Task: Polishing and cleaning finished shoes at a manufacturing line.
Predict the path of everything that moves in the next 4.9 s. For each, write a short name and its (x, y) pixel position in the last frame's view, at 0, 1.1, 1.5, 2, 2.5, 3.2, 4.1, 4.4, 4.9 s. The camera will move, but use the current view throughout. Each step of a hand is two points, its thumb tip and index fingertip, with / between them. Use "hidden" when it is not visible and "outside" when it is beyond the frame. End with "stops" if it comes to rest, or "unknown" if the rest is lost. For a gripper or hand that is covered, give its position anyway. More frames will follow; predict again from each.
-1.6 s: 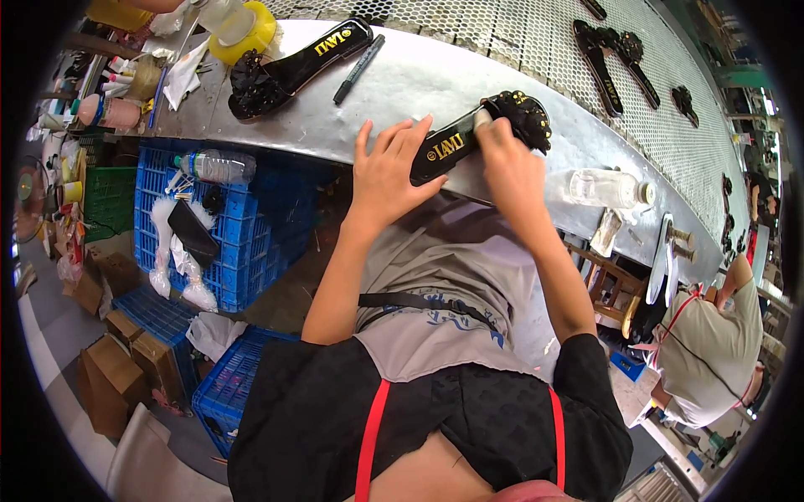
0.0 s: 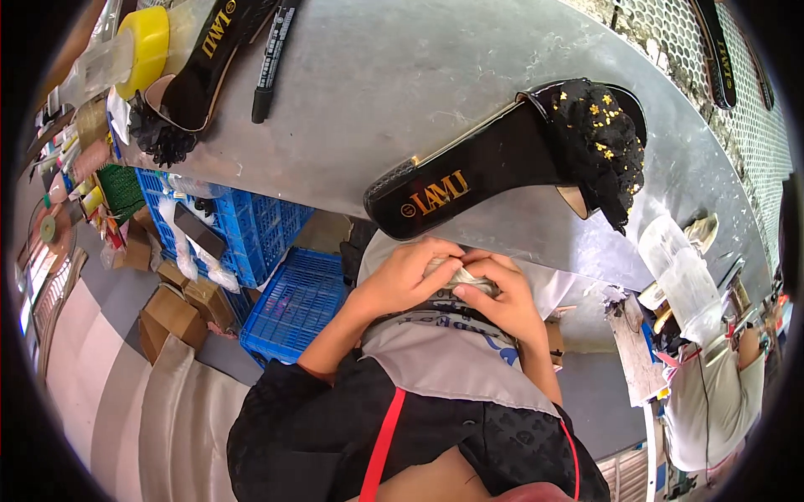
stained white cleaning cloth: (457, 277) (489, 347) (563, 365) (596, 367) (668, 364) (619, 335) (572, 330) (569, 283) (561, 261)
clear solvent bottle with white cap: (678, 274) (678, 274) (678, 274) (678, 274) (678, 274) (579, 327) (598, 321) (660, 319) (705, 232)
left hand: (451, 269)/(451, 252) (502, 304)/(510, 273) (589, 313)/(605, 299) (608, 310)/(622, 298) (628, 320)/(659, 339) (578, 356)/(587, 311) (584, 343)/(596, 304) (629, 347)/(673, 306) (686, 262)/(726, 193)
right hand: (456, 295)/(460, 278) (531, 356)/(516, 345) (600, 377)/(588, 360) (630, 390)/(626, 371) (718, 359)/(725, 350) (610, 341)/(625, 326) (602, 317)/(607, 303) (591, 272)/(593, 258) (545, 284)/(542, 288)

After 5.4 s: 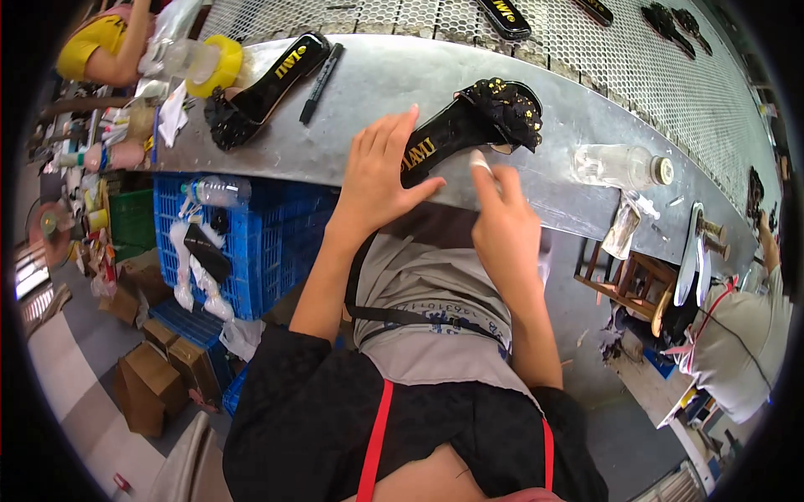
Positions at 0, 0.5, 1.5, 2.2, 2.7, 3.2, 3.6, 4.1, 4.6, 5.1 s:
black sandal with gold-studded flower: (462, 128) (472, 136) (470, 143) (473, 135) (474, 132) (469, 131) (463, 140) (463, 139) (437, 99) outside
stained white cleaning cloth: (479, 161) (461, 137) (472, 138) (464, 138) (441, 126) (438, 122) (449, 156) (444, 163) (508, 262) (558, 273)
left hand: (435, 177)/(417, 109) (432, 178)/(427, 121) (441, 178)/(434, 121) (439, 170)/(434, 123) (434, 173)/(430, 120) (435, 166)/(425, 113) (417, 183)/(403, 127) (417, 184)/(403, 128) (391, 157)/(362, 105) (453, 119)/(455, 87)
right hand: (494, 212)/(484, 168) (472, 187)/(463, 138) (483, 175)/(465, 124) (483, 180)/(468, 133) (464, 169)/(446, 131) (462, 160)/(440, 127) (462, 195)/(443, 160) (469, 199)/(454, 157) (508, 264)/(498, 251) (567, 277)/(563, 263)

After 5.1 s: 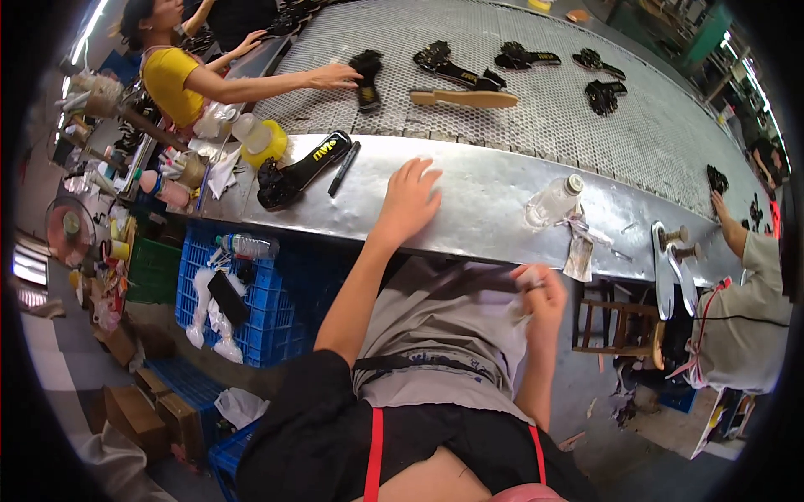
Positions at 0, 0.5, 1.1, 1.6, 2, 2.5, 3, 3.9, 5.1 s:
black sandal with gold-studded flower: (303, 171) (303, 171) (303, 171) (311, 169) (340, 171) (441, 215) (432, 209) stops
stained white cleaning cloth: (524, 289) (588, 193) (620, 203) (589, 165) (612, 210) (530, 267) (485, 240) (444, 205) (455, 203)
clear solvent bottle with white cap: (553, 202) (553, 201) (574, 201) (559, 190) stops
left hand: (436, 195)/(436, 171) (423, 227)/(428, 206) (404, 231)/(407, 211) (316, 181)/(301, 149) (335, 197)/(332, 160) (398, 201)/(415, 189) (392, 193)/(401, 177) (419, 219)/(428, 198) (399, 214)/(412, 195)
right hand: (533, 292)/(524, 278) (565, 194)/(581, 189) (614, 195)/(616, 200) (576, 172)/(590, 167) (591, 210)/(608, 198) (525, 269)/(526, 258) (484, 253)/(480, 236) (469, 228)/(444, 205) (476, 226)/(454, 210)

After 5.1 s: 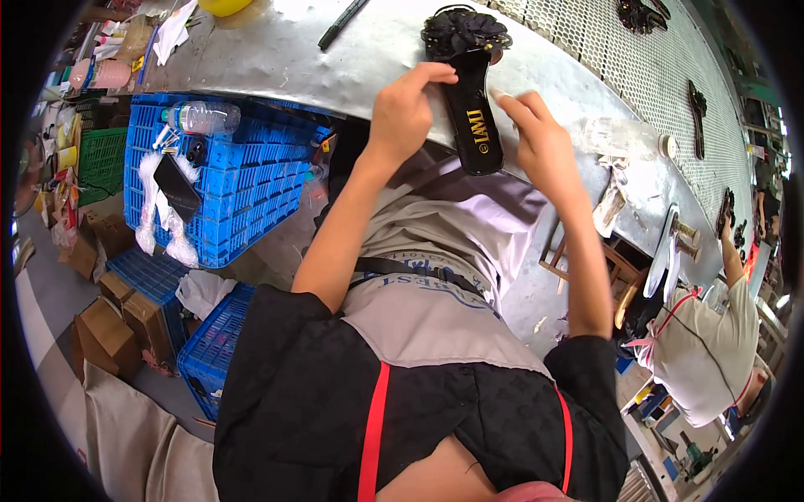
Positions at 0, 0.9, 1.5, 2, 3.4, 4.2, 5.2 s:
black sandal with gold-studded flower: (469, 93) (472, 95) (449, 92) (442, 92) (432, 91) (436, 85) (472, 37)
stained white cleaning cloth: (498, 95) (494, 166) (487, 183) (452, 95) (433, 113) (452, 141) (572, 221)
left hand: (417, 89)/(443, 69) (451, 76)/(457, 42) (422, 105)/(412, 72) (465, 161)/(417, 84) (406, 127)/(397, 56) (407, 123)/(400, 64) (432, 34)/outside
right hand: (516, 132)/(495, 104) (497, 185)/(495, 163) (489, 186)/(490, 168) (462, 129)/(454, 99) (436, 139)/(427, 99) (468, 178)/(454, 132) (563, 220)/(566, 206)

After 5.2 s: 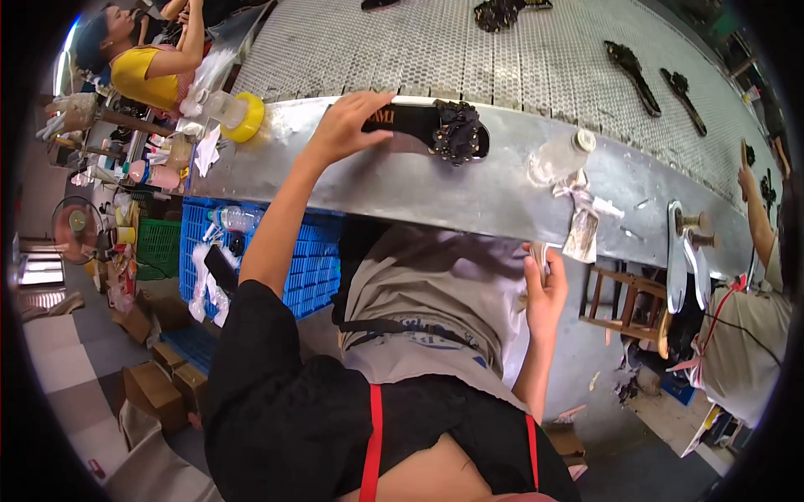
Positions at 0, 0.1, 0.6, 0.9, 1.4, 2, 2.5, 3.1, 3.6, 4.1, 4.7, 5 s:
black sandal with gold-studded flower: (415, 125) (406, 78) (372, 46) stops
black sandal with gold lettering: (510, 10) (510, 10) (510, 10) (510, 10) (510, 10) outside outside stops
black fabric flower ornament: (496, 14) (496, 14) (496, 14) (496, 14) (496, 14) (482, 9) (477, 11) (490, 24) (481, 23) (448, 11) (447, 0) (441, 2)
stained white cleaning cloth: (539, 257) (558, 240) (580, 128) (592, 150) (656, 165) (589, 177) (618, 218) (588, 243) (575, 238) (580, 243) (585, 247) (577, 241)
clear solvent bottle with white cap: (560, 157) (560, 157) (546, 167) (554, 168) (604, 146) (555, 159) (566, 159) stops
left hand: (382, 134)/(390, 99) (367, 80)/(364, 53) (401, 128)/(399, 107) (405, 130)/(402, 109) (408, 130)/(403, 111) (497, 30)/outside (477, 31)/(460, 5) (483, 44)/(471, 27) (484, 41)/(467, 23) (444, 23)/(434, 16) outside (433, 0)/outside
right hand: (528, 258)/(531, 245) (551, 242)/(554, 228) (566, 137)/(580, 127) (575, 155)/(588, 144) (646, 159)/(644, 161) (545, 175)/(575, 161) (600, 216)/(622, 217) (591, 227)/(599, 230) (587, 212)/(594, 215) (569, 216)/(576, 216) stops

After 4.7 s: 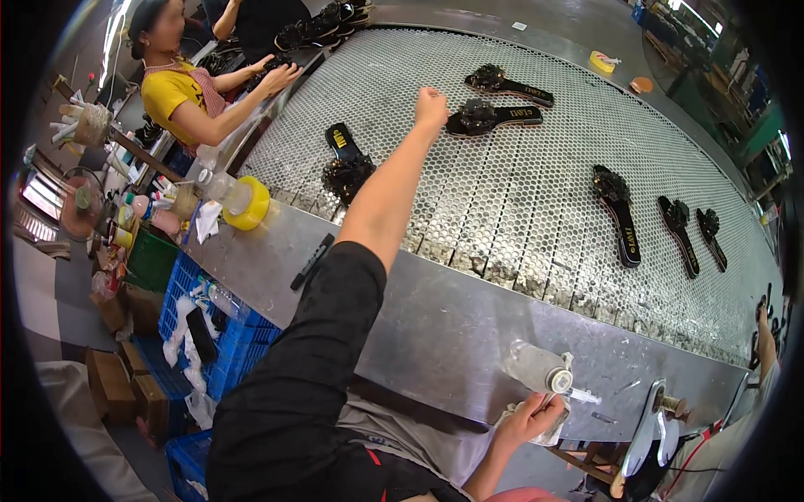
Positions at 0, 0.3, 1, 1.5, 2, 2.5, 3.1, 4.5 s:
black sandal with gold lettering: (496, 118) (496, 118) (496, 118) (496, 118) (496, 118) (496, 118) (468, 100) (374, 117)
black fabric flower ornament: (476, 117) (469, 116) (452, 132) (455, 129) (449, 118) (441, 104) (441, 102) (373, 119)
stained white cleaning cloth: (540, 423) (536, 413) (533, 413) (539, 393) (533, 399) (536, 404) (552, 431) (562, 426)
left hand: (445, 103)/(444, 101) (461, 114)/(443, 102) (452, 162)/(438, 136) (451, 139)/(445, 135) (448, 127)/(442, 125) (418, 77)/(415, 80) (443, 131)/(424, 93) (398, 151)/(355, 114)
right hand: (540, 394)/(546, 390) (541, 390)/(546, 385) (534, 384)/(536, 379) (529, 376)/(539, 379) (539, 381)/(541, 383) (539, 385)/(537, 389) (548, 402)/(553, 397) (591, 403)/(581, 405)

